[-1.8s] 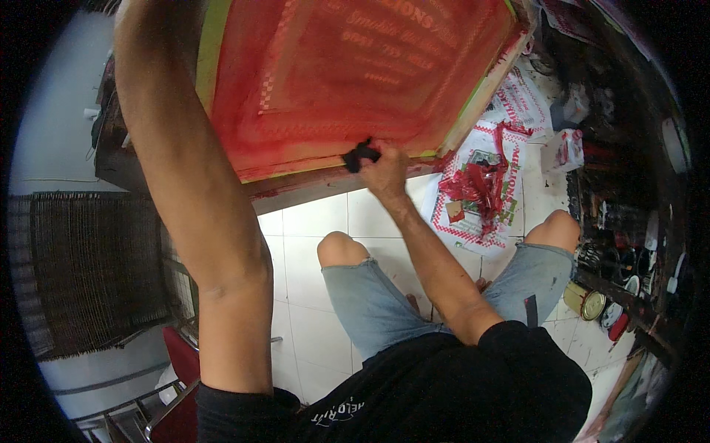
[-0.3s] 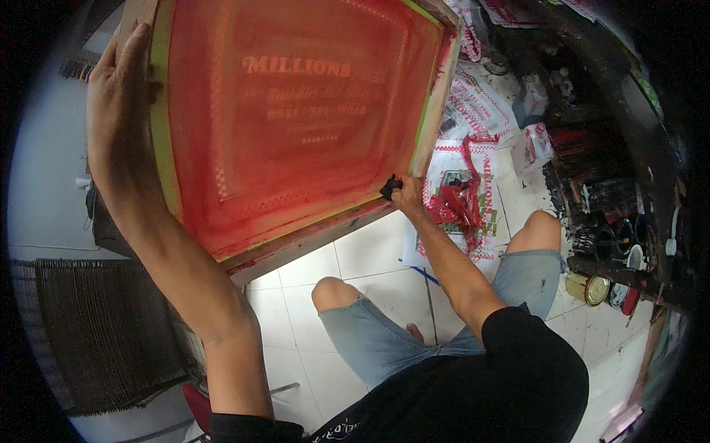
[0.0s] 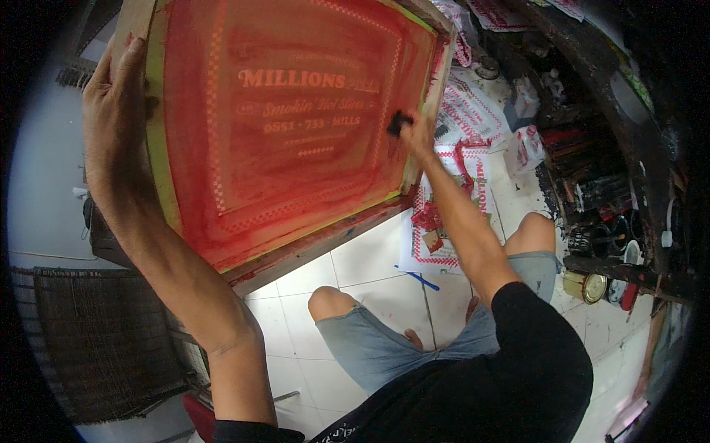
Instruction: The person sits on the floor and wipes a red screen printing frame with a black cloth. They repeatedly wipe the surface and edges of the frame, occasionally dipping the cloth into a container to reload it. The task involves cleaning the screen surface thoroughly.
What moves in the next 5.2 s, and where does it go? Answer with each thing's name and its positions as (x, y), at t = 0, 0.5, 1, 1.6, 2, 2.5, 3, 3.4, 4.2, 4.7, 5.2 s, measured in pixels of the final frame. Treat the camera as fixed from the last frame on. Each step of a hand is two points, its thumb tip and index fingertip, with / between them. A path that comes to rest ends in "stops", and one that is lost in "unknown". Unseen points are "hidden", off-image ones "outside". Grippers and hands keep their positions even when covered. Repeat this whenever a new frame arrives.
red screen printing frame: (297, 111) (293, 107) (288, 110) (283, 118) (293, 112) (286, 110) (277, 119) (278, 123) (283, 125) (286, 117) (275, 123)
black cloth: (398, 123) (393, 157) (389, 146) (398, 66) (408, 81) (430, 158) (441, 206) (437, 212) (436, 200) (435, 180) (407, 196)
left hand: (142, 41)/(143, 34) (146, 38)/(145, 35) (140, 44)/(138, 42) (136, 55)/(138, 52) (136, 50)/(133, 40) (139, 48)/(139, 35) (147, 44)/(138, 29) (138, 61)/(132, 44) (124, 68)/(124, 49) (132, 70)/(130, 53) (130, 76)/(127, 66)
right hand: (404, 121)/(402, 114) (398, 159)/(391, 150) (391, 152)/(394, 145) (405, 75)/(403, 68) (416, 87)/(409, 74) (430, 160)/(430, 153) (459, 195)/(459, 189) (465, 177)/(468, 162) (447, 197)/(444, 190) (438, 184)/(437, 170) (417, 207)/(409, 195)

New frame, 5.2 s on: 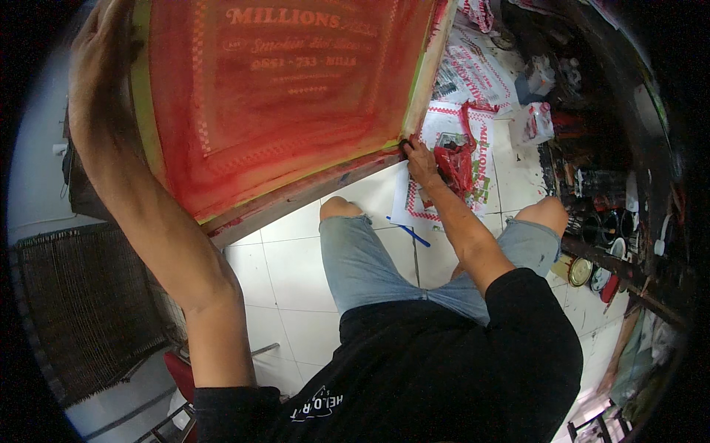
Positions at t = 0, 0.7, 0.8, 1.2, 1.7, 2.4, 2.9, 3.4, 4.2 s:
black cloth: (406, 146) (408, 156) (408, 156) (415, 156) (414, 158) (413, 162) (408, 167) (452, 117) (436, 141)
left hand: outside (114, 8)/(114, 2) (114, 8)/outside unknown
right hand: (413, 159)/(406, 146) (403, 160)/(408, 160) (405, 159)/(407, 160) (419, 159)/(418, 153) (412, 156)/(414, 155) (413, 164)/(415, 156) (404, 167)/(404, 159) (459, 129)/(457, 116) (443, 133)/(440, 134)

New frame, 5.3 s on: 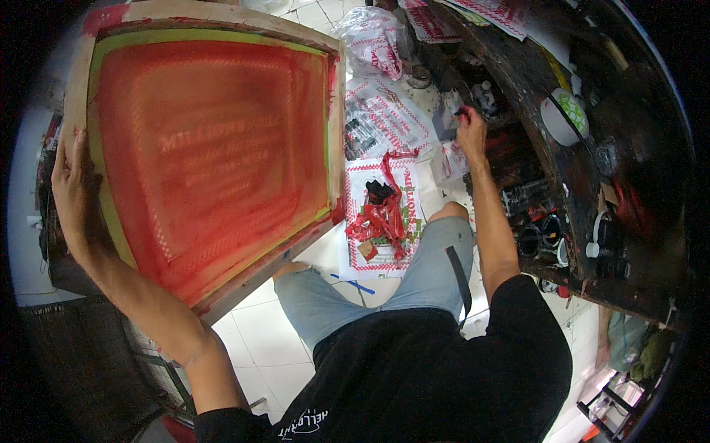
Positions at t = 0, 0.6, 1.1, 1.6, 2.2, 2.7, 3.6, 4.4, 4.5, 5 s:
red screen printing frame: (213, 161) (215, 142) (214, 144) (218, 145) (214, 146) (214, 146) (218, 145) (213, 152) stops
translucent plastic solvent container: (448, 115) (448, 114) (437, 109) (392, 117) (364, 148) (365, 146) (391, 133) (451, 115) stops
small ink-stained dark rag: (459, 114) hidden hidden (436, 117) (405, 145) (406, 144) (433, 117) (451, 107) (454, 106) (354, 196)
left hand: (81, 138)/(76, 124) (86, 114)/(81, 111) (94, 106)/(84, 109) (89, 114)/(80, 115) (84, 127)/(78, 128) (84, 125)/(79, 124) (87, 121)/(83, 117) (79, 138)/(82, 133) stops
right hand: (460, 116)/(461, 108) (447, 116)/(461, 98) (446, 99)/(459, 84) (426, 114)/(429, 108) (397, 141)/(401, 136) (397, 139)/(403, 133) (414, 121)/(427, 112) (455, 104)/(464, 102) (450, 108)/(456, 106) (352, 192)/(355, 192)

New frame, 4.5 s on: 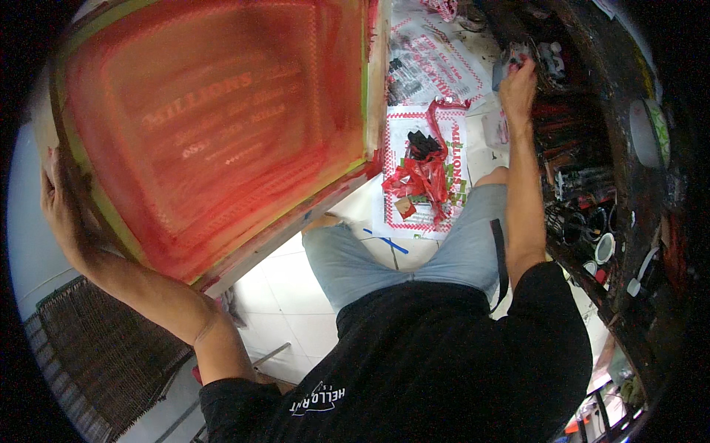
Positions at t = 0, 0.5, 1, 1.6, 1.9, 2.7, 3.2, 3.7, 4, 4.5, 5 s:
small ink-stained dark rag: (516, 61) (393, 145) (384, 158) (385, 151) (391, 157) (382, 172) (387, 167) (373, 179) (376, 176) (394, 170) (407, 41)
left hand: (55, 155)/(60, 143) (53, 155)/(57, 147) (54, 171)/(58, 159) (56, 171)/(61, 157) (55, 171)/(60, 157) (54, 165)/(61, 157) (57, 163)/(62, 150) (56, 171)/(59, 160) (55, 171)/(58, 160) (56, 170)/(61, 159) (57, 163)/(64, 156)
right hand: (511, 63)/(518, 61) (390, 141)/(394, 140) (383, 157)/(384, 154) (382, 155)/(384, 153) (387, 158)/(387, 155) (378, 172)/(379, 170) (388, 165)/(387, 160) (368, 177)/(372, 176) (371, 175)/(374, 173) (388, 169)/(393, 162) (400, 40)/(404, 34)

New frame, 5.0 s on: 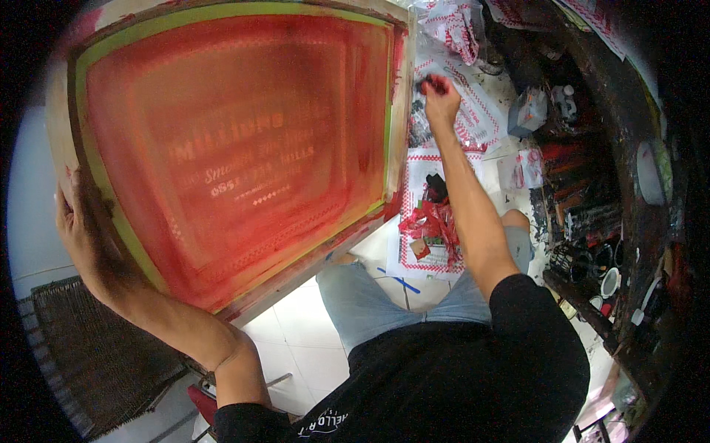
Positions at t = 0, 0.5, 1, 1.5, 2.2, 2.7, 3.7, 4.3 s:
red screen printing frame: (242, 155) (237, 159) (236, 161) (238, 162) (243, 163) (244, 160) (230, 186) hidden
small ink-stained dark rag: (430, 84) (424, 68) (420, 51) (417, 182) (439, 172) hidden hidden hidden
left hand: (73, 171)/(80, 164) (74, 179)/(79, 170) (71, 176)/(74, 167) (74, 183)/(73, 166) (74, 178)/(74, 165) (84, 185)/(83, 171) (92, 267)/(88, 251) unknown
right hand: (423, 83)/(427, 77) (419, 66)/(424, 61) (415, 49)/(420, 44) (414, 181)/(416, 178) (439, 172)/(440, 166) (440, 183)/(450, 183) (441, 166)/(444, 160) (404, 93)/(401, 80)

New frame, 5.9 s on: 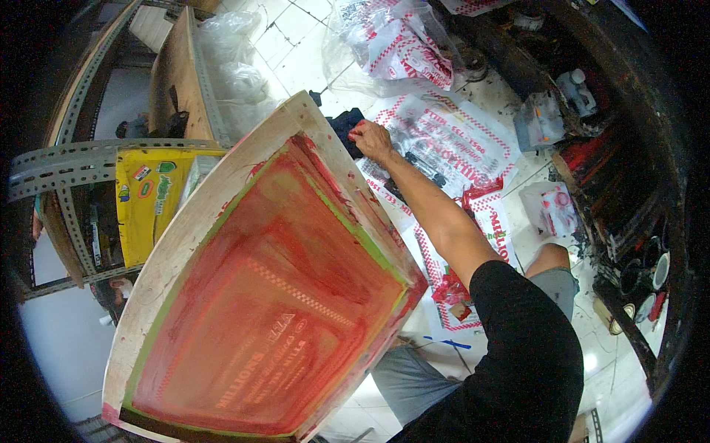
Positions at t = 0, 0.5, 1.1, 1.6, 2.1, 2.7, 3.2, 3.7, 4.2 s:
red screen printing frame: hidden hidden (254, 328) (268, 379) (267, 383) (270, 395) (270, 388) (268, 378) (269, 386)
dark navy cloth scrap: (354, 133) (426, 118) (445, 161) (435, 277) (419, 283) (422, 277) (423, 279) (424, 266) (423, 266)
right hand: (352, 138)/(354, 136) (430, 103)/(427, 100) (458, 167)/(455, 157) (443, 278)/(440, 266) (413, 291)/(418, 282) (426, 278)/(426, 271) (426, 285)/(424, 276) (423, 273)/(424, 266) (426, 274)/(427, 270)

